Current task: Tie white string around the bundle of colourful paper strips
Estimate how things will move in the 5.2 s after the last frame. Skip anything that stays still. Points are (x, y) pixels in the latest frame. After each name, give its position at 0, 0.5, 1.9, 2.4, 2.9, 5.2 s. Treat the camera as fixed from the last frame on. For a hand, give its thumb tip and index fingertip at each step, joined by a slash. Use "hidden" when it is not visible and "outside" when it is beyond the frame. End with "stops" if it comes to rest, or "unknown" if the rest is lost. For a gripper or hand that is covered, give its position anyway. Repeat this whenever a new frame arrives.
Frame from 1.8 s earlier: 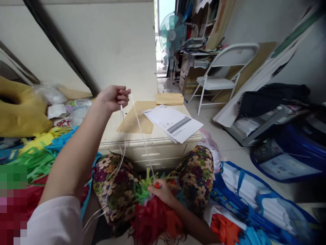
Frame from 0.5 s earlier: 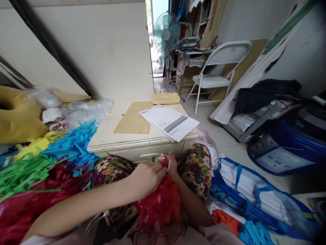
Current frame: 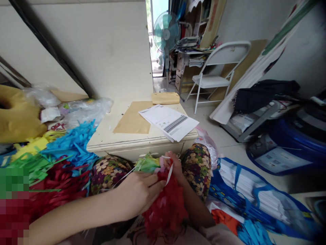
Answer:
white string: (170, 171) (151, 169) (125, 192) (166, 174) (163, 178) (181, 185)
bundle of colourful paper strips: (162, 193) (161, 193) hidden hidden (158, 206) hidden
left hand: (161, 189)/(166, 186) (131, 172)/(125, 181) (174, 173)/(167, 175) (169, 189)/(169, 187) (155, 204)/(155, 198) (178, 189)/(170, 189)
right hand: (170, 149)/(169, 163) (179, 153)/(173, 168) unknown

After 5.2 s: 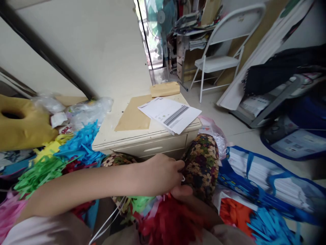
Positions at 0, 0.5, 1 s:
white string: (182, 179) (175, 171) (174, 174)
left hand: (179, 183)/(172, 182) (174, 201)/(178, 186) (166, 195)/(175, 183)

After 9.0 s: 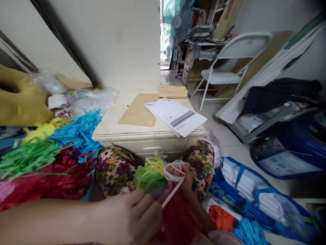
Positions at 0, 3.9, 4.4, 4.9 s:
white string: (174, 175) (164, 205) (171, 186) (169, 177)
bundle of colourful paper strips: (164, 196) (166, 221) (167, 217) (166, 205)
left hand: (160, 224)/(157, 213) (156, 233)/(178, 193) (168, 204)/(159, 183) (156, 176)/(154, 180)

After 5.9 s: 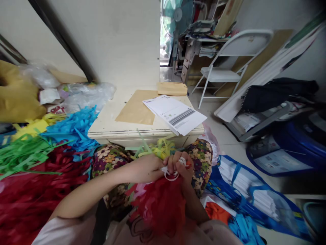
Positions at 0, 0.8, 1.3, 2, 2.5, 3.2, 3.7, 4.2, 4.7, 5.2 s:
white string: (172, 171) (167, 176) (166, 169) (160, 161) (156, 159) (161, 159) (167, 163) (174, 161) (175, 165) (175, 170)
bundle of colourful paper strips: (162, 185) (166, 187) (160, 183) (161, 183) (157, 186) (153, 183) (160, 185) (165, 184) (162, 186) (163, 188)
left hand: (165, 170)/(156, 177) (167, 175)/(166, 182) (162, 163)/(157, 172) (160, 160)/(157, 167) (153, 154)/(151, 159) (157, 150)/(153, 153) (164, 172)/(170, 157) (169, 167)/(170, 168) (169, 170)/(180, 159) (174, 171)/(176, 168)
right hand: (177, 162)/(180, 167) (170, 166)/(169, 168) (171, 158)/(171, 171) (168, 154)/(165, 158) (161, 156)/(168, 166) (167, 158)/(169, 167) (176, 161)/(175, 167) (179, 156)/(176, 161) (177, 156)/(175, 167) (175, 154)/(167, 159)

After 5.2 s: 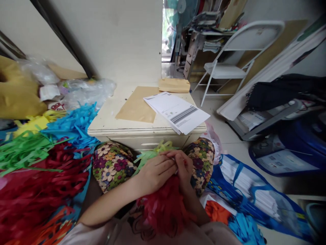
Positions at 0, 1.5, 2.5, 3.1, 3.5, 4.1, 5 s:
white string: (176, 170) (173, 172) (164, 198) (162, 157) (171, 160) hidden hidden
bundle of colourful paper strips: (163, 189) (162, 202) (157, 220) (147, 163) (154, 153) (163, 156) (178, 172)
left hand: (175, 171)/(177, 169) (174, 172)/(177, 170) (163, 197)/(164, 198) (155, 160)/(158, 151) (165, 166)/(167, 153) (173, 167)/(179, 153) (149, 194)/(161, 172)
right hand: (176, 154)/(168, 159) (172, 165)/(166, 160) (158, 208)/(150, 177) (183, 171)/(193, 140) (155, 155)/(155, 139) (170, 151)/(157, 143) (200, 151)/(195, 140)

